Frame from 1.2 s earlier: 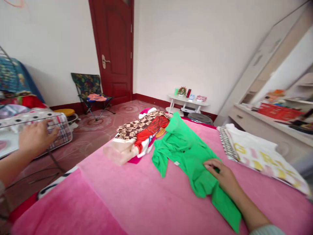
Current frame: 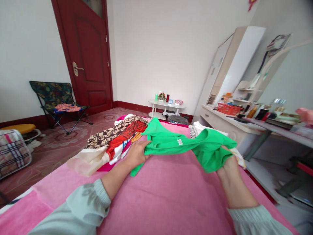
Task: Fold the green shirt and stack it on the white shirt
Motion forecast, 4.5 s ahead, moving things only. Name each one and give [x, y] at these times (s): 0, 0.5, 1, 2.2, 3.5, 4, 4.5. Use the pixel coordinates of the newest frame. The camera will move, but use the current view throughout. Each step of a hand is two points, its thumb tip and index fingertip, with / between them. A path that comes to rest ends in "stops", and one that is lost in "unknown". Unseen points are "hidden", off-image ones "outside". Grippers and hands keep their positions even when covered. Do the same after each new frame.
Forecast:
green shirt: [179, 144] [169, 145] [160, 146] [159, 141] [167, 187] [166, 170] hidden

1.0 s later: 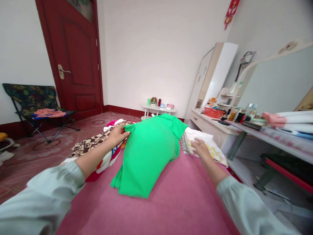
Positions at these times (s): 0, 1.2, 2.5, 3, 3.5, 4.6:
green shirt: [151, 149] [149, 144] [155, 189] [156, 172] hidden [151, 172]
left hand: [133, 130]/[129, 125] [127, 144]/[129, 145] unknown
right hand: [191, 140]/[192, 139] [159, 158]/[162, 146] outside/[214, 224] [189, 165]/[187, 165] unknown

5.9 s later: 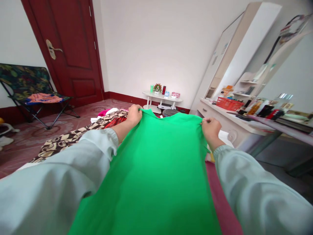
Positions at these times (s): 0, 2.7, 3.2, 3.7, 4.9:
green shirt: [159, 173] [161, 188] stops
left hand: [140, 111]/[143, 110] [171, 172]/[168, 157] unknown

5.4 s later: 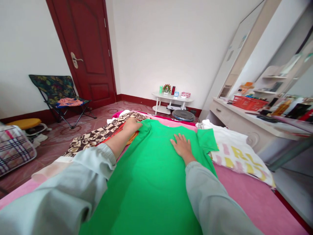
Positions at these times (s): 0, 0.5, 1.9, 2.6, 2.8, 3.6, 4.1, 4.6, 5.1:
green shirt: [154, 175] [154, 172] [147, 195] [171, 178] [171, 175] [172, 178] [169, 172] stops
left hand: [141, 125]/[139, 126] [136, 112]/[135, 109] [93, 211]/[81, 217] outside outside [169, 158]/[167, 147] stops
right hand: [172, 140]/[175, 135] [172, 140]/[175, 135] [167, 127]/[168, 129] [182, 133]/[183, 135] [181, 135]/[183, 134] [182, 141]/[183, 135] [167, 129]/[165, 126] [162, 124]/[166, 118] [162, 127]/[158, 122]

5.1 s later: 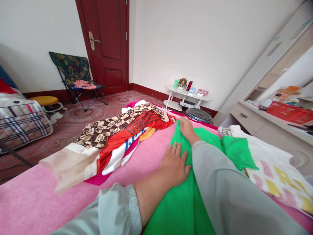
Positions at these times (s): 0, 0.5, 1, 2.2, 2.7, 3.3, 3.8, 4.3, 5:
green shirt: [187, 181] [187, 183] [194, 193] outside outside outside outside [205, 204] [196, 188]
right hand: [181, 125]/[177, 119] [185, 123]/[184, 122] [179, 136]/[179, 129] unknown

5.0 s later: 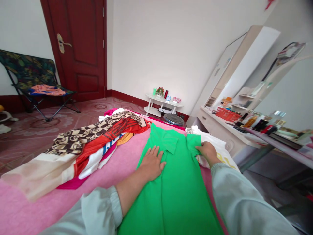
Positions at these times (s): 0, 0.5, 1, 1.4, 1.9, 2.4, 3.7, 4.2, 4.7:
green shirt: [169, 180] [167, 184] [166, 190] [163, 201] [159, 197] [157, 185] [161, 173] stops
left hand: [166, 163]/[163, 152] [166, 163]/[163, 152] [164, 158]/[163, 146] [166, 157]/[167, 148] [165, 139]/[165, 139] [158, 139]/[158, 139] [160, 146]/[162, 145] [158, 144]/[160, 143] [155, 143]/[156, 143]

